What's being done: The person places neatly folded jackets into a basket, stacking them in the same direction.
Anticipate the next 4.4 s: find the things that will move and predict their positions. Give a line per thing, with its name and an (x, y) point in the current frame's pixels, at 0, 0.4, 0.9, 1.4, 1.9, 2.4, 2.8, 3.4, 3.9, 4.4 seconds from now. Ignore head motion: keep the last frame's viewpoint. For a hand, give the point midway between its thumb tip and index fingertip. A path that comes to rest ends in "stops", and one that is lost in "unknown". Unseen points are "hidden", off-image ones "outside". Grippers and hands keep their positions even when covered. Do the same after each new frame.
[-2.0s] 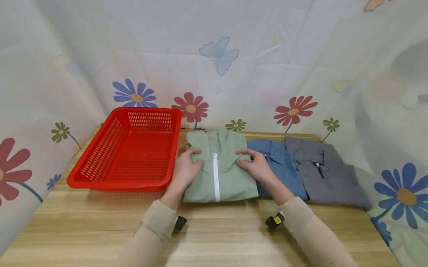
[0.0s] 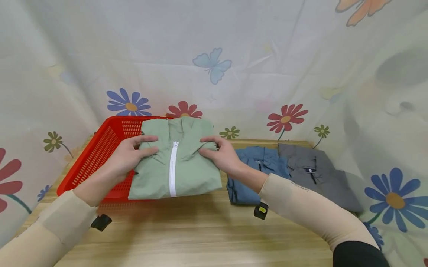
light green folded jacket with white zipper: (174, 159) (163, 155) (146, 153) (134, 155) (128, 156) (126, 157) (130, 161) stops
left hand: (155, 143) (144, 140) (129, 139) (117, 142) (112, 144) (111, 144) (107, 142) (110, 143) (127, 145) (157, 155)
right hand: (196, 144) (185, 140) (171, 139) (160, 146) (152, 149) (154, 147) (156, 145) (170, 146) (179, 161) (193, 182)

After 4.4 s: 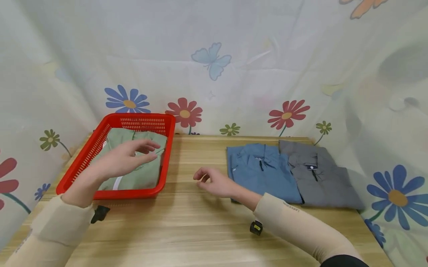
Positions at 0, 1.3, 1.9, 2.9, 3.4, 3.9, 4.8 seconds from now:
blue folded jacket: (263, 173) (263, 173) (257, 172) (234, 174) (226, 176) stops
left hand: (156, 153) (205, 193) (203, 187) (199, 174) (196, 168) (197, 167) (198, 165)
right hand: (193, 180) (256, 171) (255, 173) (233, 176) (227, 177) (248, 167) (245, 169)

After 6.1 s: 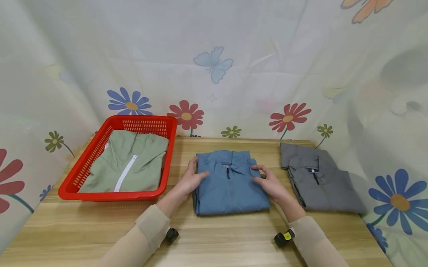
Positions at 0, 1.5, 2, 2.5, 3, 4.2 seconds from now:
blue folded jacket: (229, 182) (227, 182) (226, 175) (214, 167) (198, 159) (159, 156)
left hand: (199, 163) (198, 169) (195, 161) (183, 153) (166, 146) (130, 141)
right hand: (246, 172) (244, 171) (242, 163) (234, 155) (219, 147) (183, 142)

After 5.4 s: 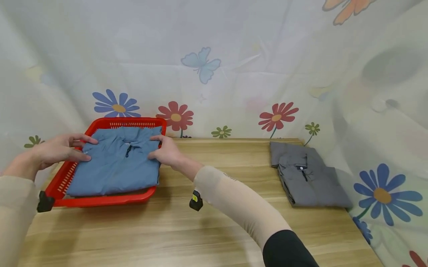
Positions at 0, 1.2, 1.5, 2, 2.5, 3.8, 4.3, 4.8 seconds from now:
left hand: (94, 150) (90, 148) (94, 147) (124, 150) (146, 159) (190, 196) (191, 200) (193, 199)
right hand: (147, 146) (158, 147) (168, 151) (176, 168) (194, 176) (278, 162) (300, 165) (294, 165)

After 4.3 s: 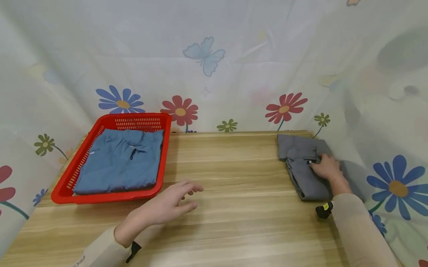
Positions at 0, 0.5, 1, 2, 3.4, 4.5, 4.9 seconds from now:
gray folded jacket: (315, 169) (312, 169) (294, 169) (259, 169) (231, 179) stops
left hand: (197, 196) (199, 195) (200, 196) (202, 190) (198, 168) (205, 166) (206, 164)
right hand: (309, 158) (303, 159) (287, 160) (256, 160) (249, 164) (250, 170) (251, 169)

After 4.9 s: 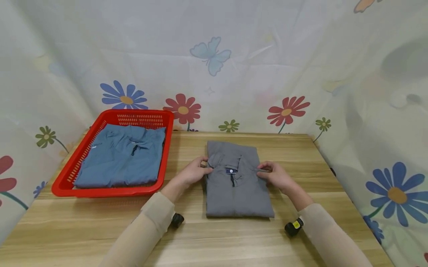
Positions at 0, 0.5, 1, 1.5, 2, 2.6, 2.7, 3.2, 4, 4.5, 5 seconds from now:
gray folded jacket: (236, 179) (236, 180) (235, 180) (235, 180) (234, 181) (230, 179) (229, 179) (217, 172) (186, 156) (160, 151) (141, 149)
left hand: (207, 163) (209, 159) (212, 160) (212, 163) (210, 161) (203, 158) (202, 157) (190, 149) (157, 133) (136, 128) (120, 127)
right hand: (252, 170) (253, 171) (253, 170) (251, 170) (250, 168) (247, 165) (246, 163) (237, 156) (209, 137) (186, 134) (168, 133)

